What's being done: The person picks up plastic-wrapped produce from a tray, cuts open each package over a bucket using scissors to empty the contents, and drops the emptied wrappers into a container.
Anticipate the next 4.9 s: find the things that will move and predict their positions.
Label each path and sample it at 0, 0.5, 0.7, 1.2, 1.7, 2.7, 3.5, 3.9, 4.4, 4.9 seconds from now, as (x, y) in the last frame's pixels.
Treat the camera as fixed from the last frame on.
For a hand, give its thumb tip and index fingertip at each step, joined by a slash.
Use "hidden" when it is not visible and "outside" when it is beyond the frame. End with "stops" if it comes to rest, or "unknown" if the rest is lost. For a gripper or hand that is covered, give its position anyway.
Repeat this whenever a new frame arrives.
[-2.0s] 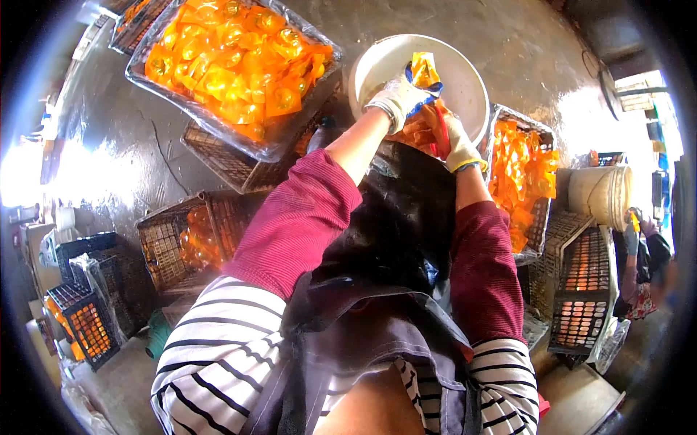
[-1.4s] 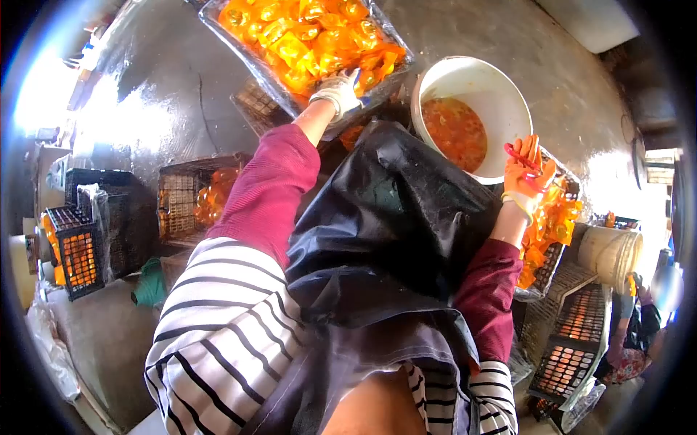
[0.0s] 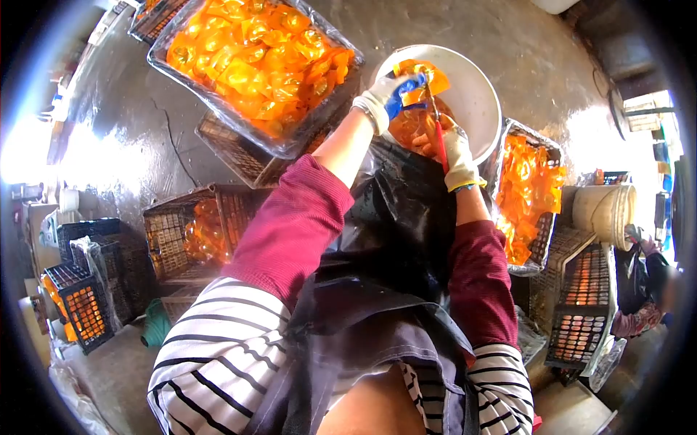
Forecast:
red-handled scissors: (438, 124) (434, 123) (435, 124) (446, 118) (442, 121) (444, 120) (494, 137) (488, 129) (472, 128) (445, 130)
orange plastic produce packet: (423, 79) (429, 92) (424, 90) (431, 81) (434, 87) (434, 80) (547, 132) hidden hidden hidden
orange plastic produce packet: hidden hidden hidden hidden hidden hidden hidden (340, 63) (302, 64) (412, 62)
left hand: (415, 71)/(418, 70) (412, 97)/(412, 99) (408, 94)/(404, 95) (423, 72)/(421, 69) (429, 89)/(426, 79) (430, 77)/(427, 75) (347, 46)/(339, 48) (336, 65)/(324, 58) (289, 54)/(300, 51) (406, 53)/(410, 56)
right hand: (427, 120)/(425, 118) (420, 122)/(427, 116) (424, 121)/(430, 121) (429, 117)/(425, 116) (433, 120)/(430, 114) (437, 121)/(435, 116) (518, 128)/(496, 114) (515, 119)/(491, 102) (491, 111)/(470, 104) (432, 126)/(429, 119)

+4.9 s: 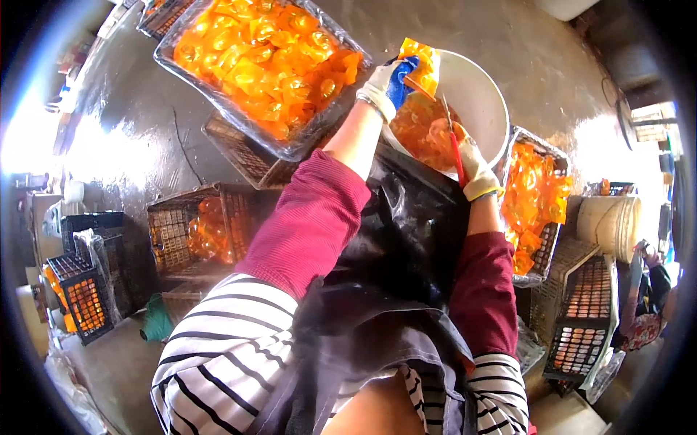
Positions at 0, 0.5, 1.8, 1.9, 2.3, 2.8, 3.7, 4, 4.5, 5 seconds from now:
red-handled scissors: (452, 137) (455, 130) (460, 127) (463, 129) (474, 128) (517, 158) (488, 142) (461, 148) (449, 134) (446, 131)
orange plastic produce packet: (420, 67) (439, 80) (449, 88) (450, 90) (472, 86) hidden hidden hidden hidden hidden
orange plastic produce packet: hidden hidden hidden hidden hidden (346, 67) (342, 66) (406, 65) (435, 80) (434, 82)
left hand: (415, 58)/(419, 61) (436, 84)/(437, 79) (439, 88)/(432, 92) (436, 100)/(429, 89) (421, 70)/(418, 65) (346, 89)/(331, 70) (331, 48)/(343, 48) (398, 51)/(403, 47) (424, 62)/(427, 61) (427, 62)/(428, 65)
right hand: (439, 132)/(436, 125) (445, 123)/(440, 119) (456, 120)/(448, 119) (459, 122)/(451, 121) (473, 120)/(466, 114) (543, 152)/(525, 132) (496, 123)/(481, 115) (454, 125)/(445, 122) (440, 127)/(435, 121) (435, 128)/(435, 124)

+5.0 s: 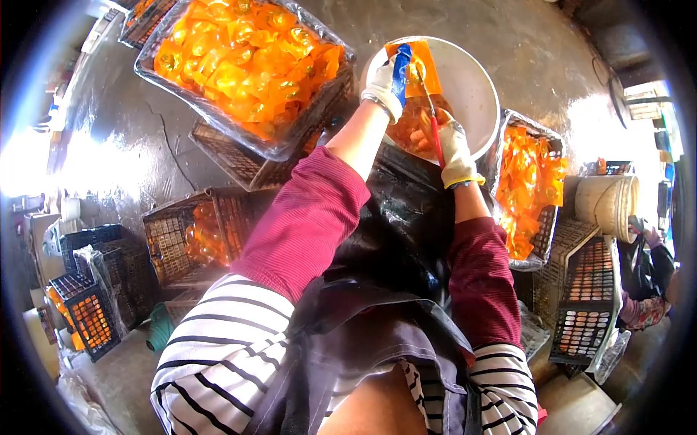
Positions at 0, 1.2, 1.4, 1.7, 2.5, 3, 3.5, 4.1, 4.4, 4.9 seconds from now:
red-handled scissors: (433, 120) (439, 119) (439, 116) (442, 112) (474, 123) (499, 127) (428, 121) (446, 115) (431, 110) (452, 120)
orange plastic produce packet: (417, 70) (430, 85) (426, 83) (427, 82) (474, 74) hidden hidden hidden hidden hidden
orange plastic produce packet: hidden hidden hidden hidden hidden (319, 55) (386, 58) (428, 62) (424, 70) (415, 65)
left hand: (409, 50)/(410, 53) (433, 85)/(421, 86) (428, 79)/(418, 85) (411, 69)/(411, 75) (403, 53)/(386, 38) (326, 54)/(320, 58) (378, 39)/(390, 41) (407, 49)/(419, 49) (414, 51)/(423, 50) (414, 60)/(410, 52)
right hand: (422, 117)/(422, 113) (428, 114)/(428, 109) (430, 113)/(428, 109) (434, 110)/(427, 110) (477, 111)/(464, 103) (519, 112)/(499, 100) (418, 118)/(411, 110) (434, 115)/(432, 106) (437, 113)/(440, 101) (439, 121)/(447, 115)

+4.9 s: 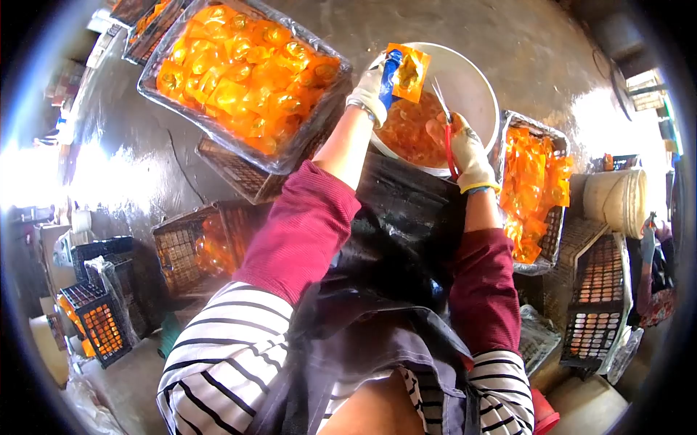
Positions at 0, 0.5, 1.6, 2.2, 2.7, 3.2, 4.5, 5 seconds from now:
red-handled scissors: (448, 126) (536, 168) (547, 228) (548, 191) (466, 122) (461, 119) (439, 120) (446, 113)
orange plastic produce packet: (407, 73) (540, 120) (545, 199) hidden hidden hidden hidden hidden
orange plastic produce packet: hidden hidden hidden hidden hidden hidden (414, 76) (432, 75)
left hand: (406, 68)/(402, 60) (541, 111)/(535, 115) (549, 178)/(543, 178) (282, 56)/(288, 51) (254, 78)/(242, 68) (273, 97)/(266, 86) (401, 62)/(401, 62) (416, 78)/(415, 82)
right hand: (435, 128)/(443, 121) (520, 174)/(522, 164) (546, 222)/(535, 214) (570, 170)/(550, 150) (468, 104)/(448, 96) (463, 112)/(447, 108) (431, 119)/(430, 111) (435, 115)/(435, 107)

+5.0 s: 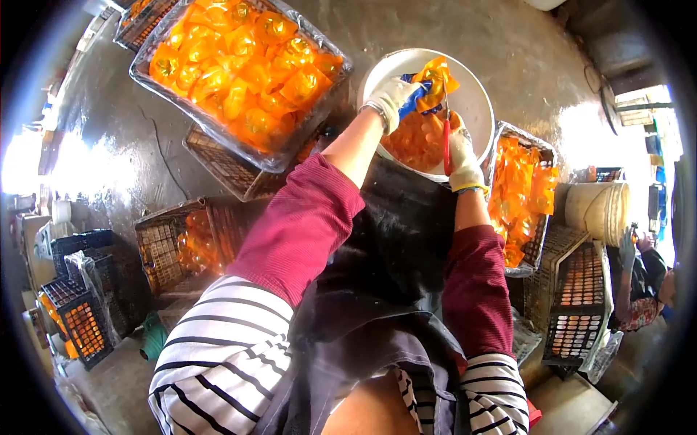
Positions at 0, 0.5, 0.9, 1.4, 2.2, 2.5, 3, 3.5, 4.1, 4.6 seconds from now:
red-handled scissors: (446, 122) (442, 123) (437, 126) (442, 124) (500, 156) (488, 142) (444, 137) (449, 131) (443, 128) (441, 131)
orange plastic produce packet: (436, 83) (423, 88) (417, 86) (423, 75) hidden hidden hidden hidden hidden hidden
orange plastic produce packet: hidden hidden hidden hidden (307, 76) (305, 69) (401, 63) (428, 72) (432, 79) (431, 91)
left hand: (421, 85)/(417, 88) (417, 74)/(412, 83) (405, 77)/(391, 71) (414, 75)/(412, 77) (327, 95)/(308, 71) (303, 59)/(318, 62) (405, 61)/(400, 63) (415, 91)/(414, 80) (415, 113)/(410, 112) (397, 82)/(392, 83)
right hand: (436, 122)/(436, 114) (430, 121)/(429, 122) (424, 123)/(423, 124) (431, 123)/(428, 119) (530, 154)/(509, 132) (512, 126)/(490, 112) (430, 128)/(426, 122) (438, 125)/(435, 121) (433, 128)/(436, 119) (430, 132)/(432, 129)

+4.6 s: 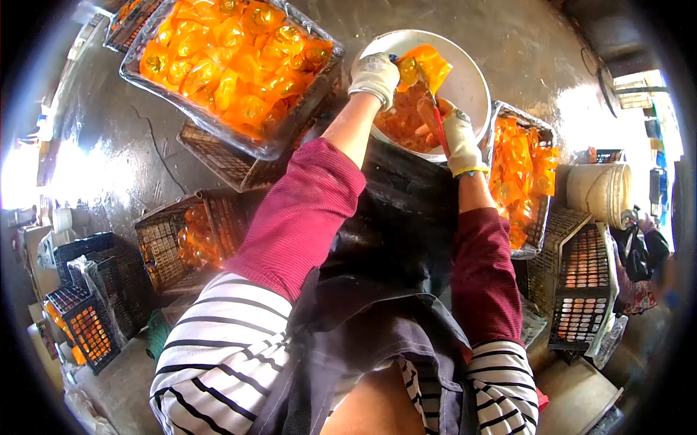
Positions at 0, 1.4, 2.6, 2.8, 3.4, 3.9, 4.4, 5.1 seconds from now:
red-handled scissors: (436, 110) (500, 135) (434, 115) (436, 113) (436, 111) (446, 115) (438, 105) (494, 129)
orange plastic produce packet: hidden (206, 84) (414, 61) (418, 57) (420, 68) (433, 65) (425, 64) hidden
left hand: (388, 62)/(384, 64) (242, 84)/(218, 79) (403, 40)/(418, 44) (415, 64)/(417, 61) (415, 69)/(418, 71) (433, 62)/(436, 65) (410, 71)/(400, 69) (268, 61)/(242, 43)
right hand: (424, 111)/(427, 109) (525, 123)/(501, 99) (422, 113)/(420, 111) (424, 109)/(426, 99) (422, 107)/(420, 108) (431, 104)/(426, 103) (441, 106)/(437, 96) (516, 118)/(490, 94)

